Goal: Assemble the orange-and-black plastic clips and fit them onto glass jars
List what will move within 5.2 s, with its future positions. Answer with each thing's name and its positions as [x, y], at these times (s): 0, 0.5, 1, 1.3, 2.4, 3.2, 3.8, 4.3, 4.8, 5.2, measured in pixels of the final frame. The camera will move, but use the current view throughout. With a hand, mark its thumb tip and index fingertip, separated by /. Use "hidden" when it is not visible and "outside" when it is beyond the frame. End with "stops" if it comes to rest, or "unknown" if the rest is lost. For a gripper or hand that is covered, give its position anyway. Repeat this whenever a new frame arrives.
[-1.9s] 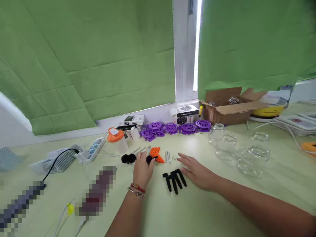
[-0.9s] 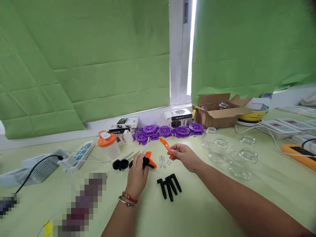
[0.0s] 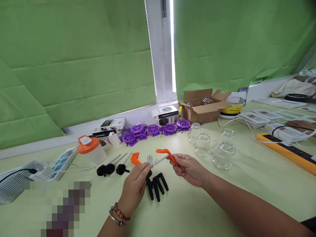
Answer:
black clip base with metal rod: [149, 172] [152, 178] [151, 180] [151, 184] [147, 180] [128, 168] [130, 168] [148, 178] stops
orange plastic clip lever: [167, 153] [157, 171] [155, 177] [154, 183] [152, 172] [132, 160] [133, 160] [147, 171] [148, 172] [145, 174]
silver screw: hidden hidden hidden hidden hidden [149, 161] [152, 162] [147, 164] [148, 166] [147, 170]
left hand: [142, 177]/[153, 165] [151, 176]/[151, 169] [157, 186]/[153, 164] [161, 194]/[153, 164] [142, 170]/[148, 164] [122, 162]/[126, 159] [124, 162]/[128, 158] [143, 171]/[149, 163] [146, 169]/[152, 164] [144, 167]/[150, 163]
right hand: [174, 156]/[170, 160] [166, 177]/[162, 176] [165, 181]/[161, 183] [168, 192]/[168, 187] [164, 175]/[160, 173] [154, 168]/[157, 169] [154, 164]/[155, 168] [148, 164]/[148, 161] [150, 167]/[148, 170] [149, 174]/[144, 178]

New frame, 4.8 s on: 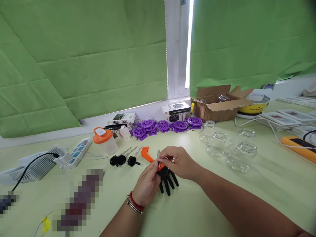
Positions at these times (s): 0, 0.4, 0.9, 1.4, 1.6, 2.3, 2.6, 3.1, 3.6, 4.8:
black clip base with metal rod: [162, 171] [160, 172] [151, 160] [157, 167] [156, 167] [150, 163] [151, 164] [152, 166] [152, 164] [154, 166]
orange plastic clip lever: [161, 165] [158, 167] [154, 151] [159, 156] [159, 154] [150, 151] [152, 152] [153, 154] stops
black plastic clip handle: [175, 179] [175, 179] [175, 179] [175, 179] [175, 179] [176, 169] [171, 165] stops
silver screw: [159, 160] [158, 163] [157, 167] [162, 173] [161, 176] [156, 165] [156, 167] [158, 170] [158, 168] [160, 170]
left hand: [158, 162]/[165, 159] [156, 161]/[163, 157] [147, 157]/[150, 153] [151, 158]/[161, 161] [153, 158]/[160, 163] [146, 156]/[153, 159] [148, 156]/[155, 160] [149, 157]/[156, 162] [149, 156]/[157, 161] [152, 156]/[158, 162]
right hand: [162, 160]/[160, 164] [160, 168]/[156, 171] [164, 165]/[162, 164] [165, 172]/[165, 176] [164, 171]/[163, 174] [180, 171]/[182, 172] [173, 168]/[173, 168] [171, 166]/[167, 167] stops

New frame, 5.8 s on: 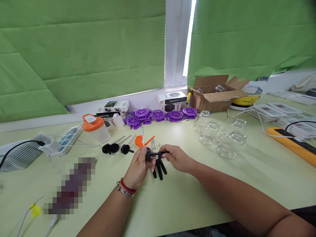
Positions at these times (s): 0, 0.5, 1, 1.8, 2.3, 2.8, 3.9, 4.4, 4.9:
black clip base with metal rod: [148, 155] [145, 155] [146, 149] [151, 147] [152, 148] [152, 150] [150, 149] [153, 150] [154, 151]
orange plastic clip lever: [149, 142] [148, 143] [145, 147] [149, 144] [150, 144] [151, 144] hidden hidden hidden
black plastic clip handle: [164, 153] [159, 159] [161, 167] [163, 167] [163, 170] [162, 168] [157, 161] stops
left hand: [147, 146]/[152, 151] [136, 148]/[139, 145] [156, 158]/[145, 141] [171, 176]/[147, 139] [174, 184]/[152, 142] [173, 179]/[149, 141] [161, 164]/[149, 139] [162, 164]/[152, 140] [162, 163]/[153, 140]
right hand: [166, 155]/[162, 156] [160, 162]/[157, 162] [158, 160]/[156, 165] [159, 157]/[159, 164] [159, 158]/[157, 164] [159, 158]/[155, 162] [158, 161]/[161, 163] stops

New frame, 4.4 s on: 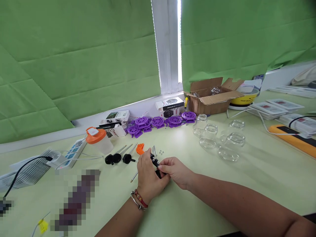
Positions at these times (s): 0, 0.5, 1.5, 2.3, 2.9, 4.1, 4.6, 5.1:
black clip base with metal rod: [153, 158] [154, 158] [154, 158] [147, 158] [145, 160] [152, 167] [153, 168] [154, 169]
black plastic clip handle: [159, 170] [160, 170] [160, 168] [158, 169] [156, 169] [159, 176] stops
left hand: [163, 172]/[151, 148] [163, 171]/[152, 148] [165, 170]/[153, 148] [162, 170]/[146, 149] [160, 171]/[143, 149] [165, 184]/[153, 156] [166, 185]/[155, 157] [166, 185]/[156, 158]
right hand: [159, 169]/[161, 171] [158, 168]/[162, 171] [158, 167]/[163, 170] [167, 152]/[163, 150] [165, 151]/[163, 153] [161, 173]/[161, 173] [163, 174]/[162, 174] [162, 173]/[164, 174]

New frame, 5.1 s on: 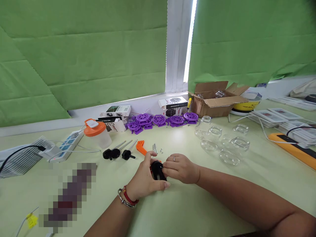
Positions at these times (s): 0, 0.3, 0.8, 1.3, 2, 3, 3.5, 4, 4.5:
black clip base with metal rod: [157, 167] [157, 167] [153, 164] [154, 165] [155, 164] [155, 165] [154, 163] [154, 156] [150, 154]
orange plastic clip lever: hidden hidden [148, 166] [150, 166] hidden hidden hidden [154, 151] [153, 147]
black plastic clip handle: [163, 176] [163, 176] [160, 173] [161, 173] [161, 173] [162, 174] [162, 174] [163, 168] [165, 159]
left hand: [169, 185]/[158, 156] [168, 184]/[158, 156] [165, 180]/[155, 155] [166, 179]/[156, 156] [167, 180]/[156, 156] [166, 181]/[157, 159] [165, 180]/[156, 158] [168, 179]/[153, 147] [153, 155]/[151, 148]
right hand: [165, 172]/[166, 173] [163, 173]/[165, 172] [165, 175]/[163, 170] [169, 177]/[166, 171] [170, 179]/[164, 170] [170, 180]/[164, 170] [164, 172]/[170, 189] [163, 170]/[169, 182] [170, 162]/[170, 163]

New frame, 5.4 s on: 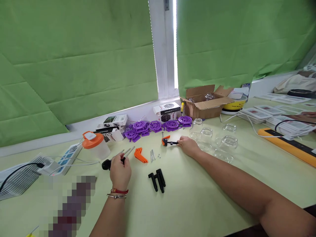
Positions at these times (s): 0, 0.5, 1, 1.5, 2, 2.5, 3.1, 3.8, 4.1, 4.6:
black clip base with metal rod: [122, 160] [125, 160] [124, 160] [126, 160] [143, 156] [145, 157] [156, 159] [156, 163] stops
orange plastic clip lever: [141, 155] [141, 155] [140, 155] [150, 148] [175, 140] [175, 144] [167, 151] [161, 153] [160, 158] [160, 162]
left hand: [127, 157]/[125, 154] [127, 161]/[127, 159] [127, 163]/[123, 158] [123, 160]/[121, 155] [140, 161]/[143, 151] [141, 161]/[144, 152] [153, 166]/[153, 154] [154, 163]/[149, 152] [154, 165]/[151, 153] [150, 163]/[155, 155]
right hand: [178, 144]/[179, 146] [151, 155]/[153, 159] [146, 159]/[147, 160] [153, 150]/[153, 149] [176, 145]/[173, 145] [175, 148]/[173, 150] [169, 157]/[168, 157] [168, 161]/[163, 157] [169, 162]/[163, 159] [166, 165]/[160, 162]

